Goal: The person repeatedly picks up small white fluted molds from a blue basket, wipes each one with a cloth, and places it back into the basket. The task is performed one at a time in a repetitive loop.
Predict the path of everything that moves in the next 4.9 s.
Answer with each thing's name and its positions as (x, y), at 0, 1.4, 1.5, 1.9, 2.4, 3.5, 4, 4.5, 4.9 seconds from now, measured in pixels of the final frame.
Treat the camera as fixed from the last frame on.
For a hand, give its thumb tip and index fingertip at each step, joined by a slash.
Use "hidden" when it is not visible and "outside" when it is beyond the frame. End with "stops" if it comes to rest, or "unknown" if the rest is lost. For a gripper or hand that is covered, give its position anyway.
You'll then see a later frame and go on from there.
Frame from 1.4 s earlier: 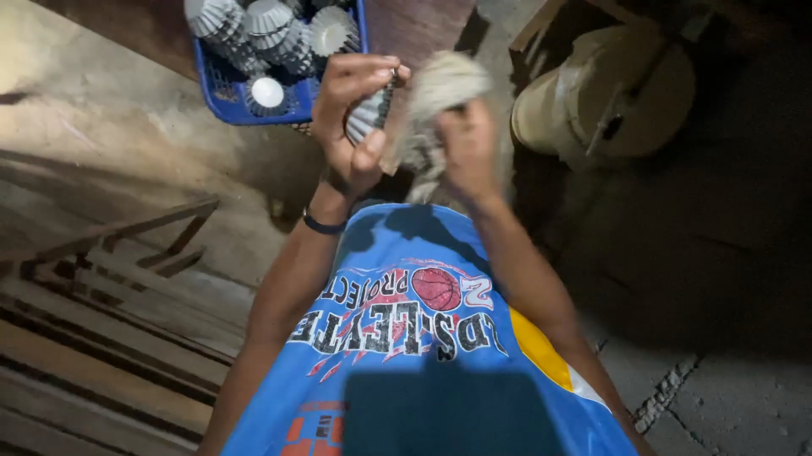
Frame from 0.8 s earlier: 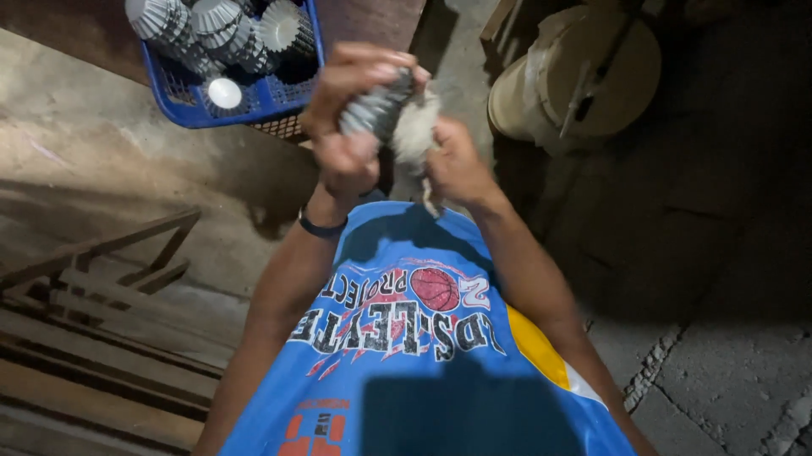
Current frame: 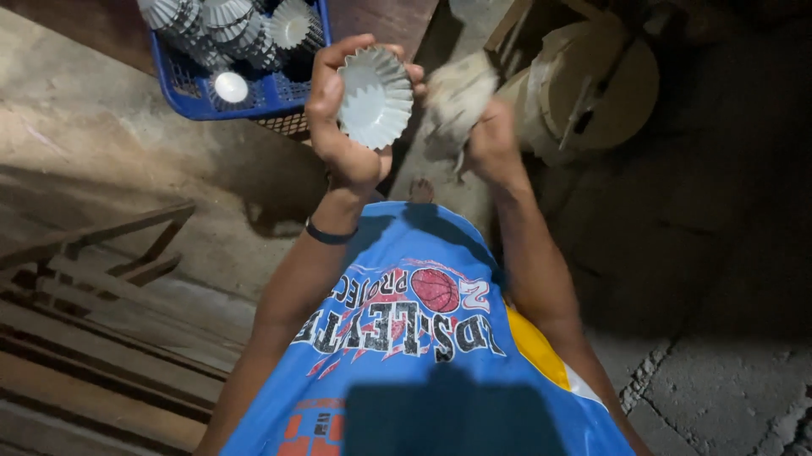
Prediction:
beige wiping cloth: (457, 101) (435, 94) (481, 69) (450, 119) (443, 122) (383, 124) (361, 96) (377, 80) (169, 40)
small white fluted mold: (374, 98) (407, 135) (402, 123) (416, 108) (359, 81) (223, 84) stops
left hand: (336, 85)/(368, 46) (399, 84)/(440, 88) (380, 81)/(430, 76) (430, 112)/(414, 72) (369, 80)/(350, 52) (230, 88)/(218, 73) (320, 60)/(310, 54) (316, 46)/(299, 19) (154, 91)/(191, 102)
right hand: (455, 107)/(429, 96) (443, 100)/(429, 81) (469, 79)/(467, 66) (438, 166)/(434, 143) (468, 84)/(458, 87) (417, 99)/(407, 105) (380, 71)/(375, 84) (381, 58)/(380, 67) (144, 42)/(151, 41)

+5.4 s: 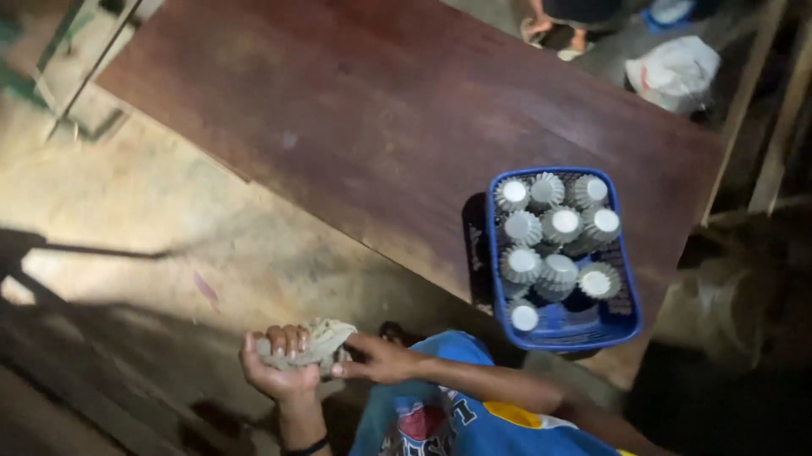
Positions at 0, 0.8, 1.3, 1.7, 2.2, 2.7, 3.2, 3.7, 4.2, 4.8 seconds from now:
beige wiping cloth: (308, 345) (178, 145) (132, 119) (140, 115) (247, 134) (232, 124) (221, 145) (355, 272) (444, 377) outside
left hand: (250, 335)/(266, 355) (151, 162)/(168, 162) (128, 123)/(136, 121) (141, 90)/(146, 99) (106, 63)/(106, 64) (131, 49)/(105, 32) (227, 117)/(228, 135) (348, 259)/(362, 262) (480, 316)/(487, 306) (575, 287)/(599, 268)
right hand: (336, 370)/(322, 345) (147, 131)/(163, 137) (96, 98)/(101, 107) (147, 91)/(156, 99) (227, 124)/(257, 142) (208, 116)/(240, 124) (212, 149)/(219, 157) (342, 267)/(359, 263) (465, 415)/(472, 386) outside

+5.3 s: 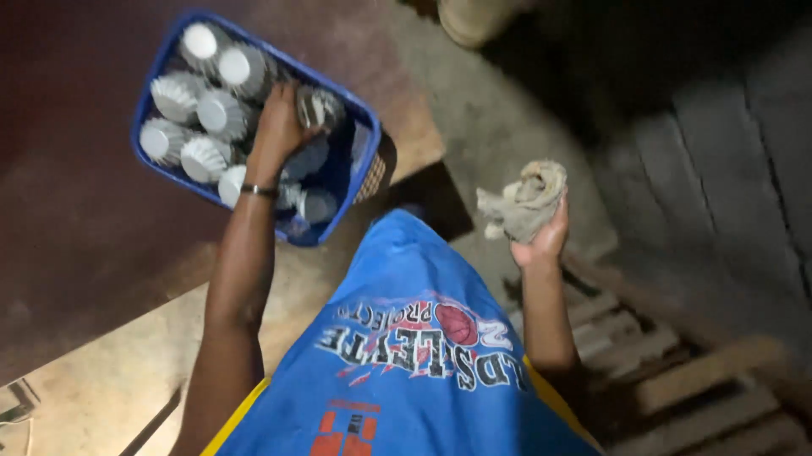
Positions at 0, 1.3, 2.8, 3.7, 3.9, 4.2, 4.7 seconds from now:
beige wiping cloth: (527, 203) (549, 15) (540, 54) (566, 42) (536, 83) (550, 48) (524, 19)
small white fluted mold: (317, 110) (452, 94) (519, 38) (544, 82) (552, 66) (552, 66) (517, 78)
left hand: (324, 130)/(301, 81) (410, 132)/(417, 73) (516, 47)/(493, 22) (538, 92)/(510, 61) (567, 65)/(534, 41) (577, 60)/(532, 43) (505, 86)/(483, 66)
right hand: (565, 187)/(544, 169) (552, 5)/outside (549, 64)/(517, 64) (583, 6)/(543, 7) (554, 110)/(526, 108) (582, 64)/(540, 58) (537, 38)/(523, 8)

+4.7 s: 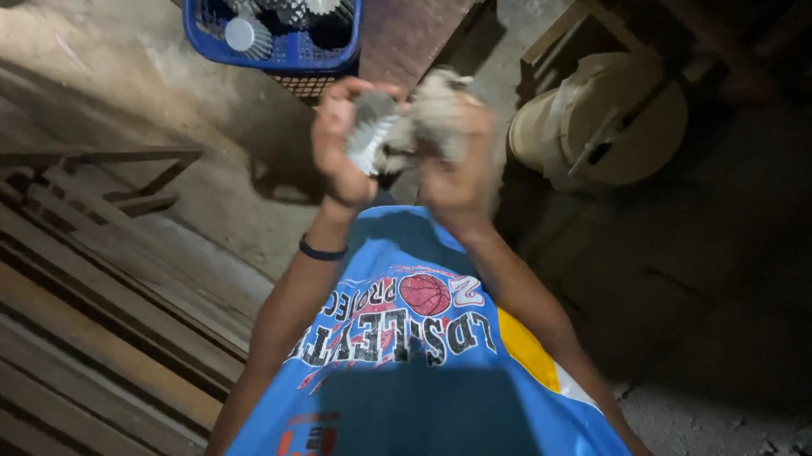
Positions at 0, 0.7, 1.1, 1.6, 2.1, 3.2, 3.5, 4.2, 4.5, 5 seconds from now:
beige wiping cloth: (434, 117) (395, 134) (377, 142) (383, 103) (370, 107) (398, 95) (417, 105) (432, 109) (445, 104) (463, 58)
small white fluted mold: (372, 130) (360, 128) (295, 78) (255, 31) (252, 38) stops
small white fluted mold: outside outside outside outside outside outside outside outside outside (430, 35)
left hand: (347, 116)/(366, 91) (368, 117)/(359, 106) (303, 64)/(292, 51) (271, 25)/outside (351, 18)/outside (346, 10)/outside (343, 14)/outside (345, 12)/outside outside (411, 48)/outside
right hand: (426, 138)/(440, 109) (398, 143)/(402, 114) (384, 141)/(381, 141) (391, 118)/(385, 107) (375, 122)/(373, 112) (398, 107)/(397, 93) (415, 115)/(414, 102) (429, 117)/(428, 103) (439, 109)/(442, 86) (459, 59)/(473, 31)

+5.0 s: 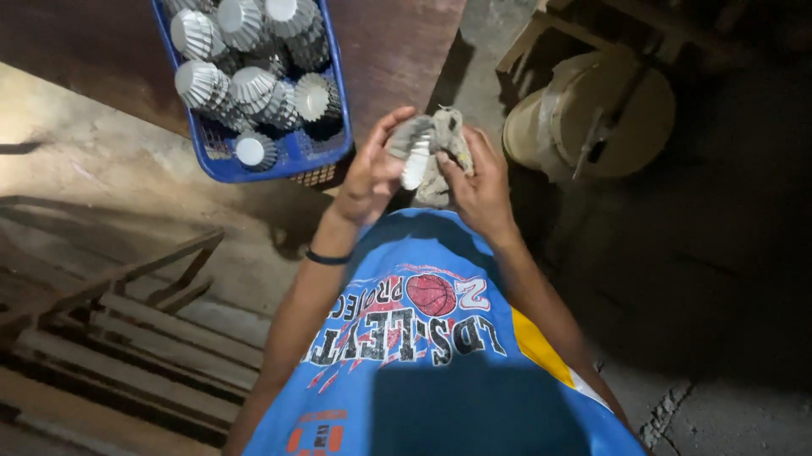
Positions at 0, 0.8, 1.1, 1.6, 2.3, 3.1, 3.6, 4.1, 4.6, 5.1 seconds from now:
beige wiping cloth: (445, 152) (488, 190) (467, 206) (474, 168) (469, 177) (488, 175) (455, 177) (460, 175) (455, 158) (451, 176)
small white fluted mold: (412, 149) (439, 174) (449, 182) (433, 178) (456, 175) (441, 170) (430, 179) (429, 170) (420, 181) (425, 176)
left hand: (399, 166)/(408, 107) (410, 161)/(442, 142) (460, 187)/(457, 165) (416, 161)/(428, 140) (462, 170)/(469, 157) (430, 146)/(420, 132) (423, 161)/(419, 152) (426, 161)/(422, 149) (395, 159)/(410, 145) (441, 185)/(425, 155)
right hand: (442, 153)/(448, 129) (490, 204)/(489, 164) (459, 220)/(452, 175) (477, 197)/(483, 160) (470, 204)/(460, 203) (493, 212)/(481, 183) (468, 209)/(442, 187) (450, 206)/(443, 193) (473, 162)/(470, 160) (458, 180)/(442, 192)

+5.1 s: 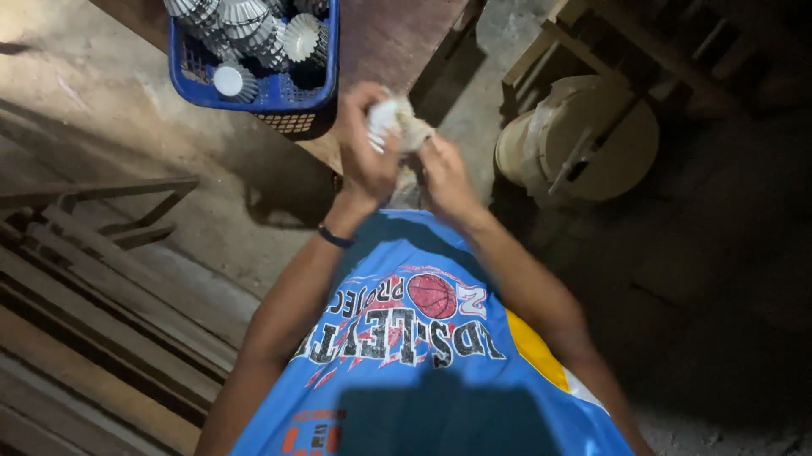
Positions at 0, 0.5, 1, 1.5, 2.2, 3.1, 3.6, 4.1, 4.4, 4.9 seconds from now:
beige wiping cloth: (409, 127) (410, 146) (400, 156) (388, 167) (393, 170) (359, 108) (382, 72) (438, 72) (409, 120) (457, 63)
small white fluted mold: (384, 125) (375, 146) (239, 75) (236, 82) stops
small white fluted mold: (303, 37) (303, 37) (303, 37) (303, 37) (290, 24) (274, 26) (351, 67) (415, 117) (377, 147) (403, 83)
left hand: (391, 126)/(386, 97) (389, 162)/(378, 124) (259, 69)/(219, 45) (269, 60)/(246, 39) (301, 52)/outside (243, 24)/outside (365, 59)/(365, 29) (305, 69)/(358, 49) (311, 83)/(359, 48) (345, 94)/(401, 72)
right hand: (414, 132)/(397, 143) (421, 111)/(392, 122) (423, 117)/(395, 121) (419, 141)/(395, 134) (427, 152)/(407, 138) (365, 95)/(365, 91) (346, 135)/(382, 60) (453, 80)/(415, 78) (391, 126)/(389, 122) (433, 57)/(435, 68)

